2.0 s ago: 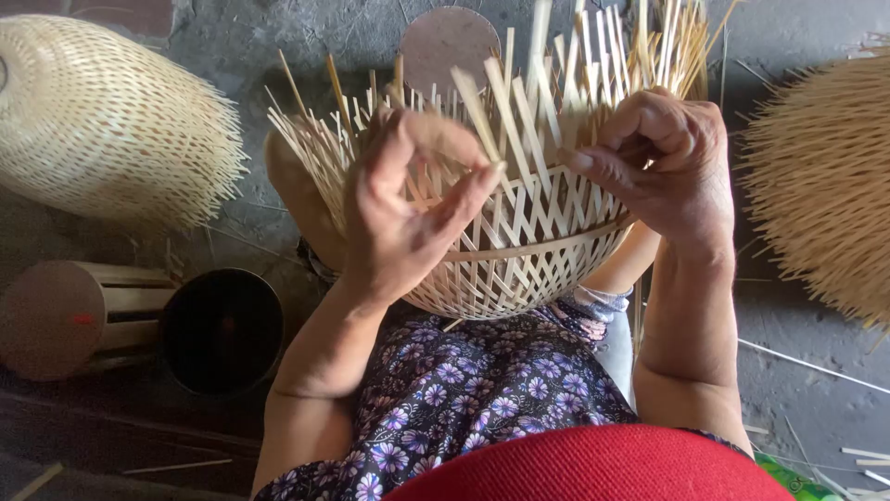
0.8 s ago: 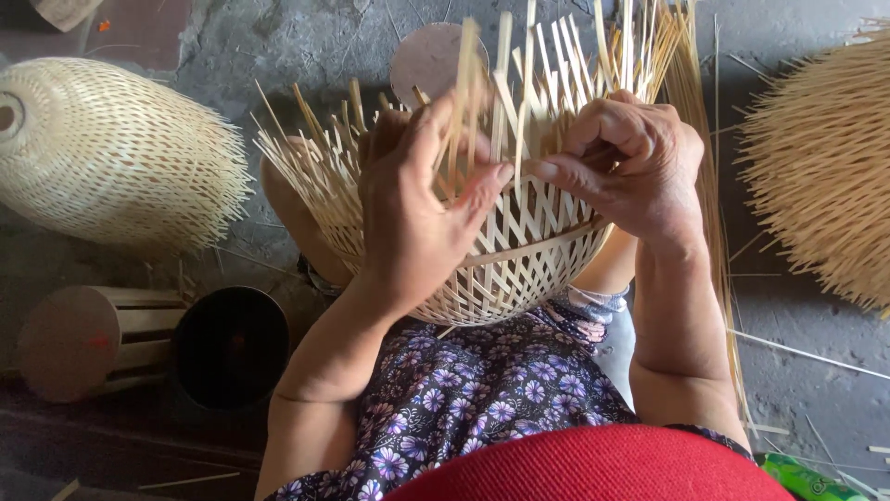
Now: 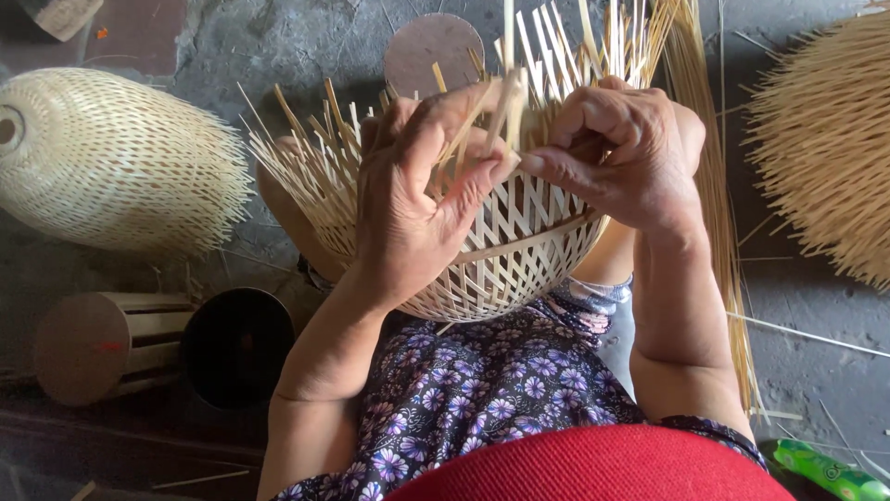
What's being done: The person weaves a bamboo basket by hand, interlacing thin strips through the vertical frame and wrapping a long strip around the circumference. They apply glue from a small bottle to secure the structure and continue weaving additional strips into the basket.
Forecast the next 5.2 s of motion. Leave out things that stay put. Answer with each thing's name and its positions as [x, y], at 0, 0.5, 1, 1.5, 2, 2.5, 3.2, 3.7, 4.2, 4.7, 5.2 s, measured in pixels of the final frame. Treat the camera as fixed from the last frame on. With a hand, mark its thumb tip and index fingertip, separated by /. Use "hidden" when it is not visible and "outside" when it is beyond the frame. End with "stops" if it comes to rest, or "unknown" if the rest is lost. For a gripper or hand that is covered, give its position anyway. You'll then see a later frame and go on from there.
unfinished open-weave bamboo basket: [470, 206] [474, 193] [485, 192] [476, 195] [464, 219] [475, 207] [488, 217] [499, 214] [502, 203] [507, 211] [448, 211]
long thin bamboo strip: [517, 161] [519, 154] [633, 124] [634, 138] [611, 223] [570, 206] [530, 234] [541, 218] [543, 198] [552, 210] [532, 192]
left hand: [506, 163]/[484, 99] [495, 158]/[437, 90] [514, 249]/[470, 158] [469, 279]/[408, 203] [287, 233]/[294, 194] [444, 285]/[353, 196] [473, 313]/[387, 212] [468, 304]/[391, 206] [460, 297]/[374, 197] [466, 291]/[382, 196] [435, 279]/[323, 214]
right hand: [523, 163]/[572, 154] [533, 131]/[575, 131] [622, 218]/[677, 84] [601, 223]/[642, 76] [564, 282]/[632, 123] [610, 264]/[677, 112] [479, 227]/[518, 113] [488, 227]/[513, 133] [495, 219]/[511, 150] [478, 205]/[483, 159] [576, 199]/[579, 175]

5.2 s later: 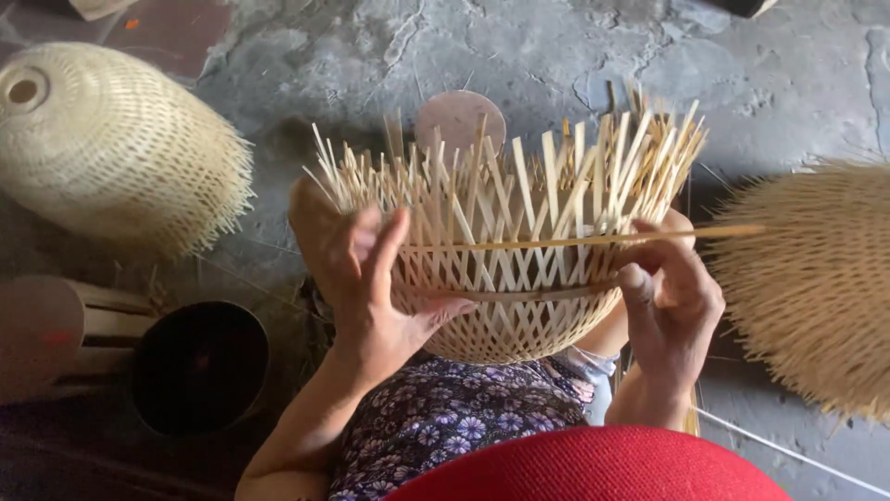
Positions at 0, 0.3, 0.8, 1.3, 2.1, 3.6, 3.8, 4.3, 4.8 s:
unfinished open-weave bamboo basket: [503, 244] [506, 243] [494, 244] [488, 246] [490, 249] [497, 251] [495, 252] [489, 245] [482, 239]
long thin bamboo strip: [591, 241] [616, 254] [607, 283] [615, 291] [547, 346] [529, 231] [524, 235] [519, 233] [516, 233]
left hand: [475, 304]/[400, 220] [484, 285]/[468, 238] [484, 271]/[464, 248] [483, 271]/[464, 247] [472, 258]/[449, 250] [502, 231]/[474, 220] [498, 216]/[469, 221] [433, 217]/[419, 203] [453, 219]/[424, 181]
right hand: [614, 256]/[619, 237] [533, 273]/[553, 224] [488, 251]/[509, 203] [490, 259]/[513, 218] [468, 258]/[483, 241] [541, 229]/[561, 228] [543, 228]/[563, 229] [549, 221]/[573, 218] [542, 217]/[571, 218]

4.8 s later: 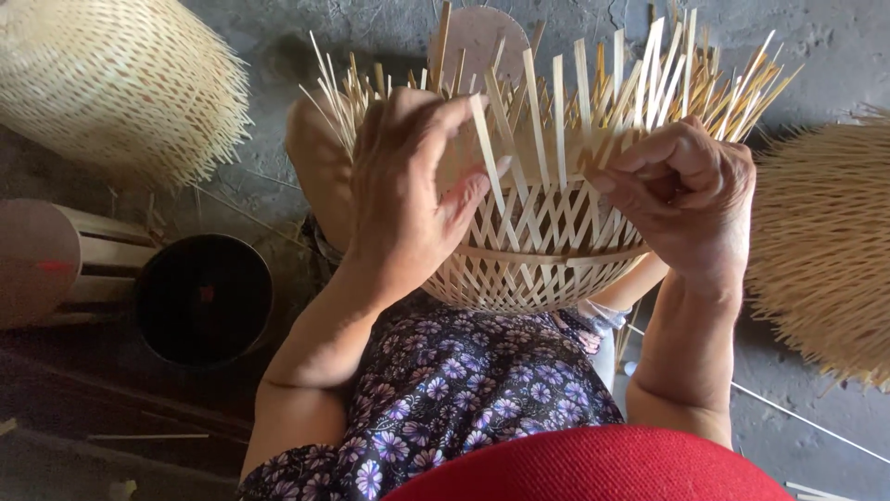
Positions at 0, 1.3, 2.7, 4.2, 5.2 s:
unfinished open-weave bamboo basket: [526, 188] [564, 208] [549, 193] [549, 196] [544, 189]
long thin bamboo strip: [563, 184] hidden [661, 180] [643, 179] [645, 203]
left hand: [495, 162]/[468, 114] [553, 176]/[533, 164] [553, 200]/[572, 161] [558, 198]/[563, 169] [565, 222]/[549, 184]
right hand: [595, 167]/[631, 171] [603, 179]/[630, 181] [694, 202]/[720, 202] [596, 210]/[604, 198] [568, 194]/[587, 159]

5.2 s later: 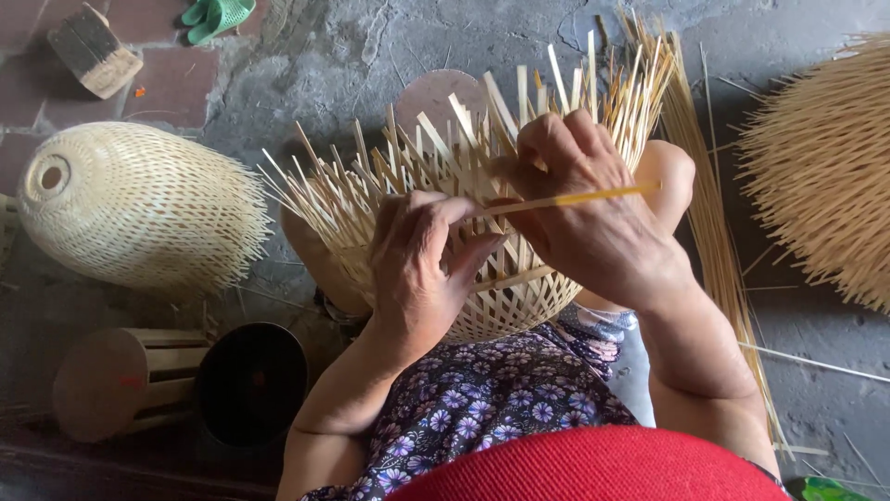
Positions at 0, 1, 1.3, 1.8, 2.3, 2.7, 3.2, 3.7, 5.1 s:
unfinished open-weave bamboo basket: [470, 216] [466, 221] [466, 225] [468, 231] [471, 236] [475, 230] [494, 215] [492, 215] [515, 242]
long thin bamboo strip: [563, 200] [575, 243] [566, 256] [561, 178] [526, 190] [526, 191] [565, 182] [569, 180] [524, 248]
left hand: [501, 237]/[467, 212] [506, 232]/[474, 216] [498, 226]/[472, 217] [488, 215]/[474, 204] [500, 197]/[480, 197] [484, 184]/[463, 176] [529, 306]/[472, 198] [530, 280]/[477, 194] [479, 321]/[424, 253]
right hand: [496, 212]/[498, 179] [487, 213]/[512, 185] [493, 219]/[497, 194] [530, 187]/[573, 160] [533, 187]/[564, 186] [535, 182]/[575, 178] [619, 224]/[671, 137] [615, 239]/[646, 107] [626, 260]/[670, 143]

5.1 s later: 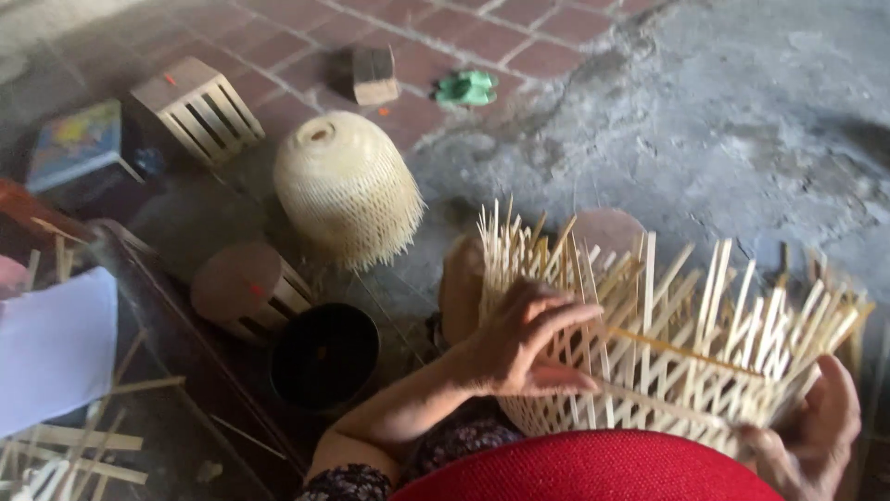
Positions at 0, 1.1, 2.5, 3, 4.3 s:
unfinished open-weave bamboo basket: [654, 348] [633, 316] [636, 320] [626, 321] [613, 326]
long thin bamboo strip: [674, 351] [662, 322] [675, 327] [676, 332] [676, 338]
left hand: [593, 390]/[588, 308] [593, 358]/[583, 279] [610, 355]/[587, 284] [610, 362]/[587, 288] [606, 367]/[584, 291]
right hand: [749, 424]/[834, 350] [749, 403]/[812, 331] [712, 337]/[718, 324] [688, 338]/[714, 324] [647, 340]/[659, 314]

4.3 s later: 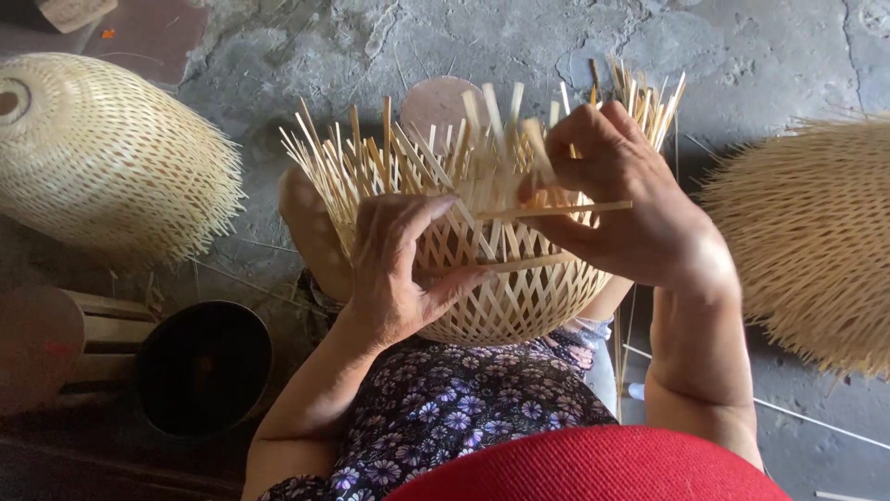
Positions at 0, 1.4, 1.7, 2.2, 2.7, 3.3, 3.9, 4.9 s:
unfinished open-weave bamboo basket: [487, 223] [491, 227] [493, 225] [499, 221] [502, 227] [495, 225] [498, 223] [505, 223]
long thin bamboo strip: [549, 212] [527, 244] [535, 224] [550, 192] [560, 200] [530, 192] [560, 181] [560, 178]
left hand: [493, 267]/[444, 197] [488, 224]/[476, 221] [488, 226]/[485, 214] [493, 222]/[481, 206] [489, 220]/[479, 209] [488, 222]/[478, 211] [487, 215]/[481, 202] [483, 208]/[474, 193]
right hand: [523, 223]/[526, 192] [504, 244]/[512, 220] [517, 234]/[546, 172] [646, 169]/[627, 139] [531, 214]/[562, 196] [519, 235]/[522, 218] [620, 173]/[623, 153] [605, 185]/[617, 185]

